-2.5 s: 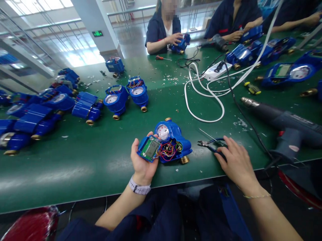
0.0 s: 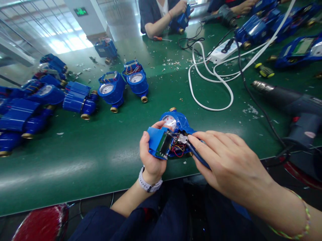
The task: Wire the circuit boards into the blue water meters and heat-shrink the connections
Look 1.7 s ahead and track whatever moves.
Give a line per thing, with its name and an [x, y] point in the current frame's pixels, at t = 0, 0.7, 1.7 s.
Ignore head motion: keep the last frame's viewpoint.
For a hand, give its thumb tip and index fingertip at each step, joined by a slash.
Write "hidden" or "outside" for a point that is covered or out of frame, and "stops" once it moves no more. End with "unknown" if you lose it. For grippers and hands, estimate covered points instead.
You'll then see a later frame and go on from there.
blue display module with green circuit board: [160, 143] [160, 143] [156, 134]
blue-handled cutting pliers: [194, 148] [190, 144] [197, 134]
left hand: [145, 129]/[163, 123] [148, 130]/[164, 127] [143, 118]/[160, 118]
right hand: [196, 151]/[189, 139] [197, 150]/[187, 142] [205, 136]/[194, 127]

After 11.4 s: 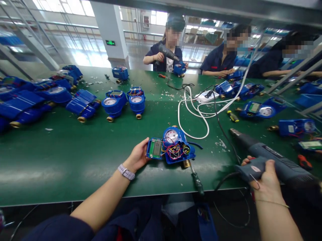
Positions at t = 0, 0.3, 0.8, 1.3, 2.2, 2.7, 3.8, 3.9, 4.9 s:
blue display module with green circuit board: [155, 149] [156, 147] [155, 148] [149, 142] [149, 135] [154, 139] [136, 147] [137, 147] [136, 150]
blue water meter with exposed wires: [177, 145] [177, 145] [177, 145] [169, 143] [165, 143] [159, 146] stops
gray heat gun: [272, 161] [252, 148] [241, 141] stops
screwdriver with dark green handle: [197, 179] [197, 179] [197, 179] [198, 171] [178, 176] [161, 180] [153, 154] [154, 155] [151, 155]
left hand: [151, 139]/[157, 141] [152, 138]/[158, 140] [150, 137]/[156, 140] [144, 136]/[149, 137] [131, 132]/[148, 127] [144, 129]/[160, 128] [121, 134]/[146, 137] [121, 135]/[146, 138] [126, 139]/[145, 141]
right hand: [269, 157]/[254, 158] [256, 155]/[255, 159] [194, 156]/[194, 151] [198, 172]/[199, 168] unknown

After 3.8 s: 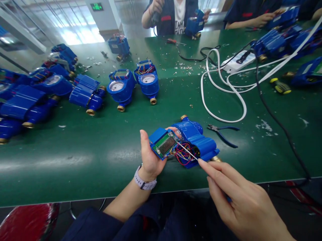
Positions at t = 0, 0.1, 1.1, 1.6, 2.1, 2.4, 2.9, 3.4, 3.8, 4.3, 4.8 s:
blue display module with green circuit board: [164, 143] [164, 144] [165, 148] [165, 148] [165, 146] [166, 144] [165, 146] [162, 151] [163, 150] [166, 151] [168, 151]
screwdriver with dark green handle: [200, 161] [200, 162] [193, 160] [195, 159] [198, 159] [215, 162] [196, 162] [192, 162] [191, 163] [194, 164] [194, 164]
left hand: [141, 129]/[175, 131] [141, 129]/[174, 131] [149, 135]/[174, 135] [159, 138]/[175, 137] [153, 134]/[174, 133] [152, 130]/[174, 130] [150, 132]/[174, 133] [152, 143]/[173, 138] [155, 144]/[174, 140] [159, 145]/[177, 141] [159, 142]/[177, 140]
right hand: [212, 177]/[199, 160] [210, 177]/[199, 160] [217, 181]/[195, 163] [213, 176]/[193, 160] [210, 174]/[197, 159] [226, 179]/[211, 163] [212, 181]/[196, 163] [206, 183]/[191, 164] [202, 180]/[190, 164] [206, 182]/[190, 165] [206, 182]/[192, 164]

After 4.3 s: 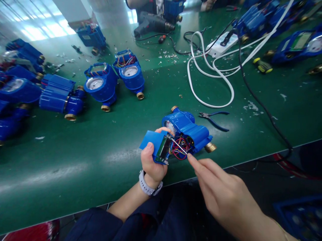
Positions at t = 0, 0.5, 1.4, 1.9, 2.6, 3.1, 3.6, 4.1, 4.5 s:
screwdriver with dark green handle: [188, 155] [187, 156] [196, 154] [196, 154] [196, 152] [196, 151] [206, 153] [195, 153] [185, 157]
left hand: [149, 142]/[168, 135] [148, 139]/[168, 133] [141, 134]/[167, 129] [141, 135]/[166, 130] [141, 134]/[166, 130] [145, 133]/[169, 133] [145, 131]/[169, 130] [139, 130]/[167, 130] [133, 138]/[163, 135]
right hand: [202, 171]/[185, 156] [202, 170]/[187, 155] [215, 173]/[197, 156] [217, 172]/[196, 156] [217, 169]/[197, 154] [226, 165]/[199, 155] [214, 160]/[199, 152] [220, 168]/[195, 156] [209, 175]/[185, 157]

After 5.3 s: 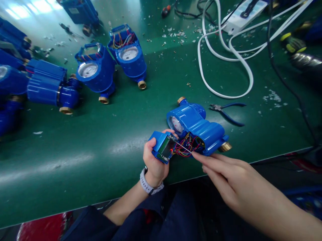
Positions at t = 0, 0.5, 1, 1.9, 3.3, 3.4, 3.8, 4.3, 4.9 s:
blue display module with green circuit board: [163, 147] [163, 146] [164, 146] [202, 181] [232, 154] [231, 158] [226, 162] [221, 161] [220, 158]
blue water meter with exposed wires: [197, 128] [197, 127] [197, 127] [204, 129] [227, 113] [227, 115] [226, 119] stops
screwdriver with dark green handle: [193, 153] [190, 156] [188, 155] [215, 161] [273, 181] [250, 182] [234, 184] [230, 183] [215, 175]
left hand: [154, 137]/[171, 133] [155, 137]/[171, 134] [155, 137]/[171, 134] [210, 216]/[200, 155] [237, 140]/[243, 146] [237, 146]/[242, 147] [224, 142]/[236, 149] [224, 143]/[232, 145] [213, 139]/[228, 144]
right hand: [212, 167]/[190, 155] [208, 170]/[189, 156] [200, 168]/[185, 154] [199, 194]/[207, 179] [269, 185]/[256, 171] [261, 195]/[247, 177] [256, 204]/[231, 185] [264, 208]/[230, 185] [226, 194]/[214, 174]

